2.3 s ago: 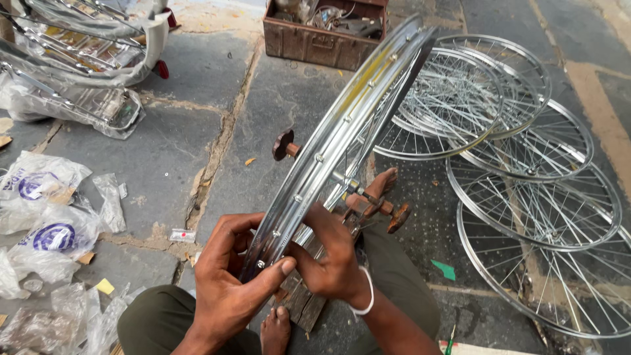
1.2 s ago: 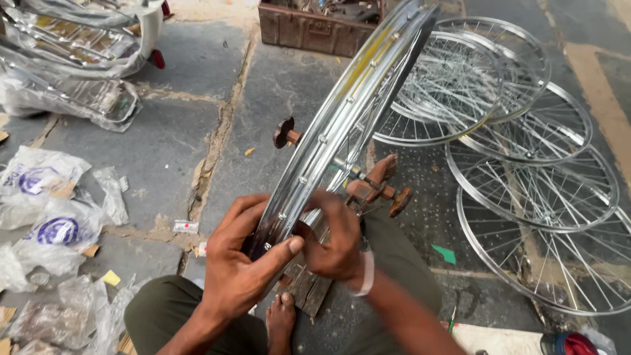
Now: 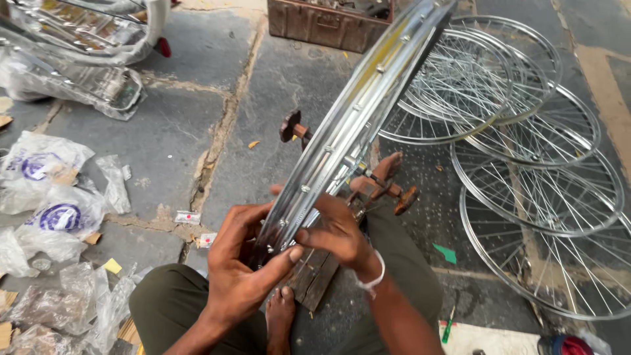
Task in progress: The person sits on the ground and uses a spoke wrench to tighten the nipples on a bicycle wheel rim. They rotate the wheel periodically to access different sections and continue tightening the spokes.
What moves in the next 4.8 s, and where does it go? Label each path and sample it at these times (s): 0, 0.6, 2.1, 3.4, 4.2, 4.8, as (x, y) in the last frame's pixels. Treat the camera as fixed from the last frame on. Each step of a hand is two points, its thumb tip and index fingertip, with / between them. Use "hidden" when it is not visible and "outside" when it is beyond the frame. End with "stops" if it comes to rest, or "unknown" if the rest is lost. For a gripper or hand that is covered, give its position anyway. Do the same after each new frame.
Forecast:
chrome spoked bicycle wheel: (350, 133) (354, 130) (356, 133) (356, 139) (342, 146) (334, 158)
small round metal spoke wrench: hidden hidden hidden (323, 224) (334, 247) (316, 267)
left hand: (296, 253)/(277, 208) (297, 247)/(279, 206) (309, 243)/(293, 192) (305, 255)/(287, 217) (219, 241)/(244, 244) (249, 288)/(249, 280)
right hand: (298, 236)/(283, 199) (288, 233)/(309, 208) (297, 235)/(320, 196) (293, 224)/(293, 205) (331, 242)/(331, 250) (300, 264)/(320, 278)

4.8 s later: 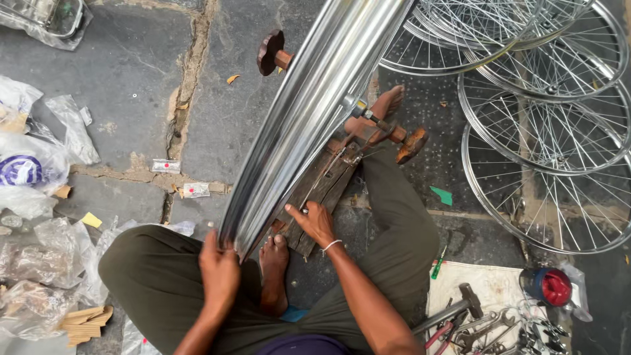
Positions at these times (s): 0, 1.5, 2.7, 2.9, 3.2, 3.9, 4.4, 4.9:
chrome spoked bicycle wheel: (320, 89) (309, 94) (318, 96) (327, 100) (331, 75) (345, 81) (340, 86) (344, 79)
small round metal spoke wrench: (305, 210) (303, 213) (296, 211) (296, 209) (297, 204) (300, 184) hidden hidden
left hand: (232, 240)/(231, 231) (251, 248)/(235, 239) (236, 275)/(213, 247) (252, 268)/(226, 229) (260, 236)/(231, 183) (283, 229)/(267, 185) (277, 233)/(260, 175) (277, 230)/(254, 177)
right hand: (287, 208)/(309, 221) (286, 208)/(307, 221) (293, 222)/(299, 215) (262, 256)/(264, 235) (265, 216)/(254, 171) (291, 186)/(291, 162) (270, 206)/(272, 164) (249, 231)/(280, 190)

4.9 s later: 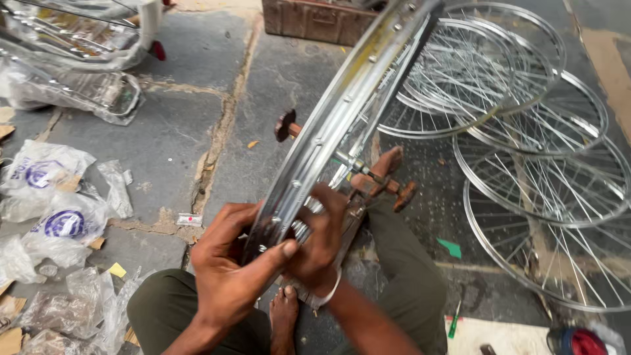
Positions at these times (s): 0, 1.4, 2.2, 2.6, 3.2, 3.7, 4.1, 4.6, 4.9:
chrome spoked bicycle wheel: (337, 130) (329, 129) (336, 125) (332, 125) (341, 143) (336, 142) (321, 150) (327, 153) (327, 155)
small round metal spoke wrench: hidden hidden hidden hidden (413, 155) (409, 156) (433, 192) (342, 265) (302, 282)
left hand: (291, 244)/(273, 203) (289, 240)/(270, 200) (292, 243)/(281, 207) (286, 239)/(268, 206) (275, 223)/(280, 219) (285, 206)/(283, 192) (212, 233)/(221, 246) (267, 237)/(267, 232) (267, 240)/(269, 230)
right hand: (271, 238)/(294, 209) (267, 224)/(287, 199) (282, 227)/(287, 196) (275, 218)/(277, 191) (407, 160)/(413, 159) (405, 159)/(411, 159) (423, 205)/(429, 199) (339, 273)/(342, 267) (301, 289)/(305, 282)

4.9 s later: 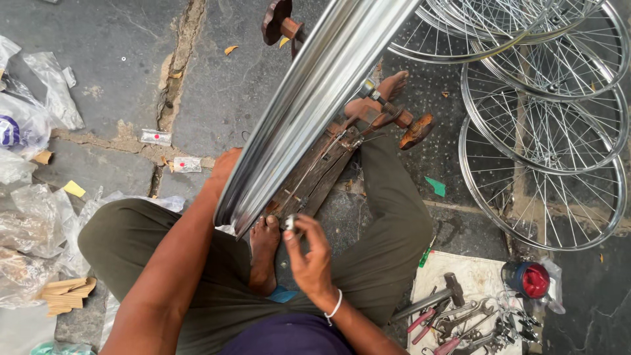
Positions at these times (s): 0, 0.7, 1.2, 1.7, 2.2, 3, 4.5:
chrome spoked bicycle wheel: (327, 74) (332, 71) (331, 73) (327, 78) (318, 77) (319, 64) (382, 66)
small round metal spoke wrench: (290, 224) (255, 238) (256, 238) (249, 259) (236, 269) (273, 224) hidden
left hand: (250, 166)/(252, 156) (255, 168)/(255, 161) (253, 166)/(252, 168) (255, 170)/(254, 165) (259, 174)/(258, 169) (257, 165)/(255, 159) (298, 221)/(281, 166)
right hand: (288, 233)/(292, 223) (237, 242)/(258, 239) (245, 235)/(259, 240) (242, 248)/(258, 258) (219, 257)/(245, 271) (261, 237)/(269, 229) (282, 195)/(316, 168)

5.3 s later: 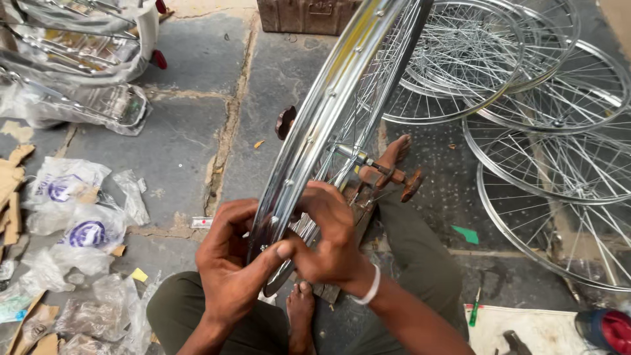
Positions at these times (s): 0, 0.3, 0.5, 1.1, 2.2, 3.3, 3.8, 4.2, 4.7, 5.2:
chrome spoked bicycle wheel: (325, 133) (328, 140) (334, 139) (330, 139) (319, 141) (327, 139) (335, 144) (325, 134) (327, 153) (331, 154)
small round metal spoke wrench: hidden (314, 187) (289, 182) (288, 201) hidden hidden hidden (348, 172) (352, 262) (322, 264)
left hand: (287, 241)/(267, 204) (287, 229)/(250, 172) (281, 222)/(260, 180) (286, 236)/(269, 202) (279, 231)/(263, 201) (288, 231)/(277, 203) (273, 197)/(275, 186) (244, 222)/(246, 202) (276, 229)/(271, 231) (280, 244)/(277, 241)
right hand: (285, 223)/(287, 205) (309, 199)/(317, 179) (293, 202)/(294, 162) (284, 220)/(276, 190) (272, 202)/(286, 184) (287, 218)/(291, 195) (288, 198)/(289, 185) (348, 182)/(351, 173) (349, 266)/(348, 268) (319, 268)/(326, 269)

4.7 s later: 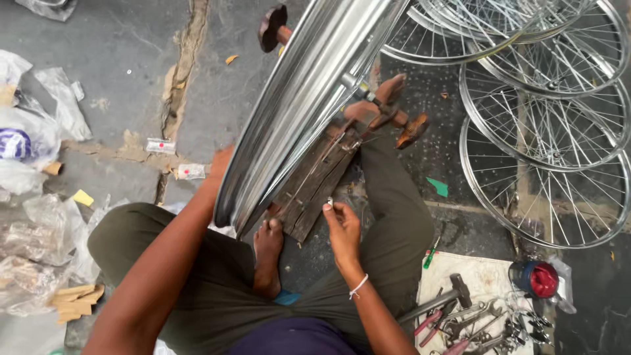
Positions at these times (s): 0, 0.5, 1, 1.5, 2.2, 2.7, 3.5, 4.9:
chrome spoked bicycle wheel: (317, 74) (321, 76) (322, 72) (319, 72) (317, 73) (317, 75) (320, 66) (331, 64)
small round metal spoke wrench: (329, 202) (298, 201) (302, 193) (301, 194) (300, 195) (303, 197) (304, 195) hidden
left hand: (248, 155)/(243, 156) (251, 170)/(248, 166) (252, 172)/(251, 166) (256, 162)/(257, 166) (255, 237)/(246, 220) (262, 228)/(253, 223) (243, 216)/(206, 181) (255, 231)/(235, 197)
right hand: (326, 206)/(325, 207) (294, 205)/(301, 205) (284, 191)/(306, 192) (284, 189)/(305, 190) (285, 189)/(301, 195) (288, 191)/(307, 191) (288, 193)/(305, 198) (263, 215)/(267, 197)

